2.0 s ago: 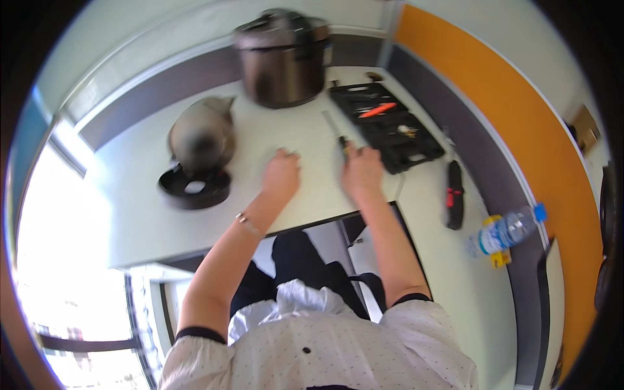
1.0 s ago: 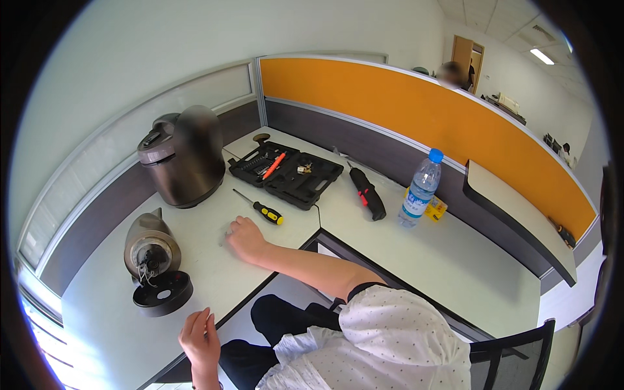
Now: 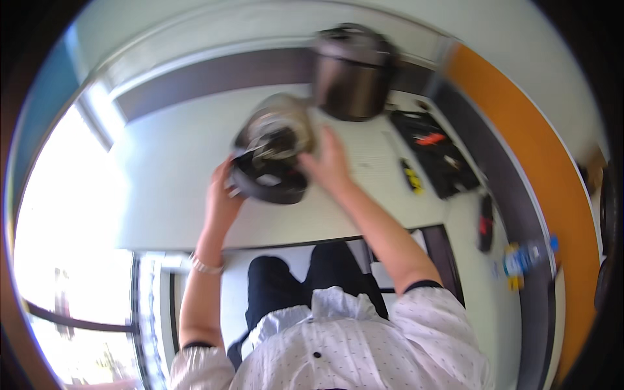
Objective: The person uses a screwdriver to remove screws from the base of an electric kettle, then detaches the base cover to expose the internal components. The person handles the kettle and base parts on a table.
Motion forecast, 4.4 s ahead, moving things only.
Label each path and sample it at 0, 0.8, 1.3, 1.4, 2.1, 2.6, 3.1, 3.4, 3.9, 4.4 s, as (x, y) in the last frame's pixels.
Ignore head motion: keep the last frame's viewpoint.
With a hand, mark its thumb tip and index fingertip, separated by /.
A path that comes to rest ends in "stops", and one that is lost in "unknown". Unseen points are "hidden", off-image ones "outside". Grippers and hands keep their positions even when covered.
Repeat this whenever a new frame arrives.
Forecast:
round black kettle base cover: (268, 178) (264, 179) (265, 178) (265, 178) (271, 184) (264, 184) (260, 185) (262, 185) (266, 188) (275, 192)
left hand: (248, 192)/(235, 156) (248, 189)/(236, 159) (250, 192)/(241, 163) (250, 192)/(241, 162) (261, 197)/(248, 174) (252, 195)/(240, 170) (244, 196)/(236, 170) (243, 197)/(235, 171) (244, 201)/(240, 175) (233, 206)/(228, 178)
right hand: (304, 157)/(323, 126) (304, 141)/(318, 118) (307, 142)/(319, 122) (308, 142)/(319, 123) (320, 145)/(326, 140) (320, 145)/(325, 140) (319, 151)/(324, 155) (321, 151)/(328, 157) (320, 152)/(325, 157) (311, 154)/(317, 160)

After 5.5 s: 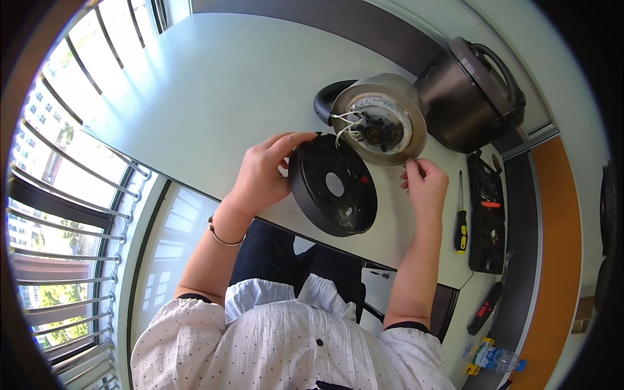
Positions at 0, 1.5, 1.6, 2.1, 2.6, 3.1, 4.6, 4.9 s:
round black kettle base cover: (333, 184) (333, 188) (333, 188) (335, 187) (333, 188) (337, 190) (344, 191) (346, 191)
right hand: (409, 160)/(406, 168) (345, 173)/(345, 162) (346, 172)/(345, 160) (373, 167)/(365, 159) (364, 172)/(357, 160) (379, 185)/(384, 183) (398, 193)/(405, 181) (399, 196)/(406, 183)

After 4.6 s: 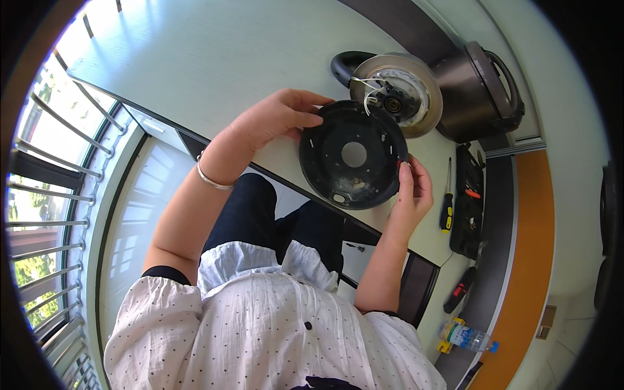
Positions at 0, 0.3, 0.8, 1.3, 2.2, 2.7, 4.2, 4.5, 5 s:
right hand: (405, 164)/(411, 155) (405, 168)/(411, 157) (407, 171)/(408, 160) (402, 156)/(406, 149) (389, 151)/(390, 151) (398, 153)/(397, 153) (389, 195)/(388, 192) (370, 219)/(372, 216) (385, 156)/(388, 152)

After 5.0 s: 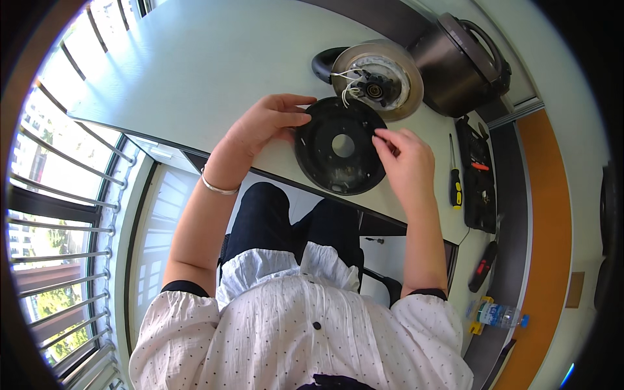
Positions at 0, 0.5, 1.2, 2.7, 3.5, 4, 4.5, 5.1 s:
round black kettle base cover: (342, 145) (343, 147) (342, 147) (345, 136) (342, 139) (330, 137) (314, 138) (301, 135)
left hand: (308, 117)/(315, 104) (311, 118)/(318, 104) (312, 117)/(316, 106) (303, 104)/(312, 102) (301, 97)/(311, 99) (292, 111)/(294, 98) (275, 118)/(277, 102) (265, 112)/(266, 100)
right hand: (378, 141)/(380, 137) (362, 122)/(366, 120) (377, 104)/(377, 109) (374, 177)/(383, 149) (367, 179)/(380, 152) (355, 179)/(367, 153) (402, 158)/(400, 149) (422, 134)/(432, 122)

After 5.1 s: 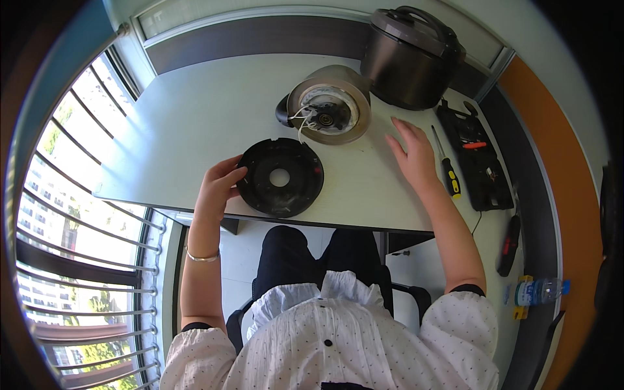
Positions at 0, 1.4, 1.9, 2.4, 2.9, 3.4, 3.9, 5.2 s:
steel electric kettle: (329, 104) (353, 108) (346, 109) (339, 109) stops
left hand: (244, 168)/(245, 157) (301, 173)/(313, 78) (370, 312)/(485, 46) (255, 100)/(243, 85) (278, 125)/(263, 119) (283, 102)/(283, 117) (281, 103)/(286, 120) (285, 110)/(290, 126)
right hand: (391, 137)/(396, 121) (376, 128)/(380, 114) (380, 128)/(383, 114) (379, 127)/(378, 115) (384, 128)/(381, 115) (382, 128)/(381, 117) (383, 130)/(381, 115) (386, 128)/(388, 113)

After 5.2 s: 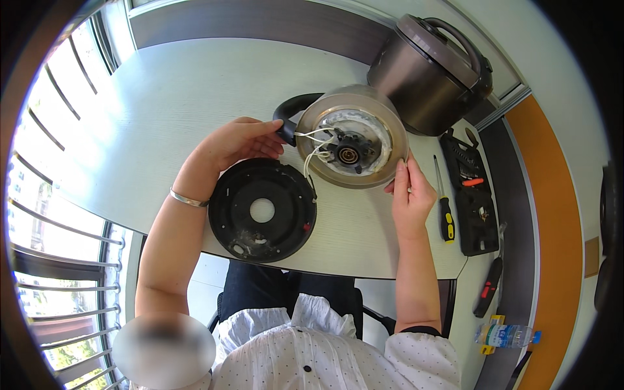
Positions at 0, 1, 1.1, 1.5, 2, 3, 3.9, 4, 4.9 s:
round black kettle base cover: (262, 210) (260, 215) (258, 221) (228, 252) (264, 300) (372, 277) (362, 294) (361, 311) (366, 317)
left hand: (279, 120)/(282, 140) (227, 196)/(218, 186) (219, 201)/(213, 196) (182, 224)/(181, 217) (230, 279)/(226, 238) (308, 293)/(329, 285) (305, 302)/(327, 292) (304, 308)/(323, 299) (307, 313)/(331, 287)
right hand: (398, 164)/(403, 147) (397, 164)/(403, 145) (397, 164)/(401, 146) (388, 164)/(389, 150) (358, 255)/(367, 228) (412, 281)/(420, 254) (408, 288)/(405, 259) (405, 288)/(396, 262) (396, 286)/(408, 266)

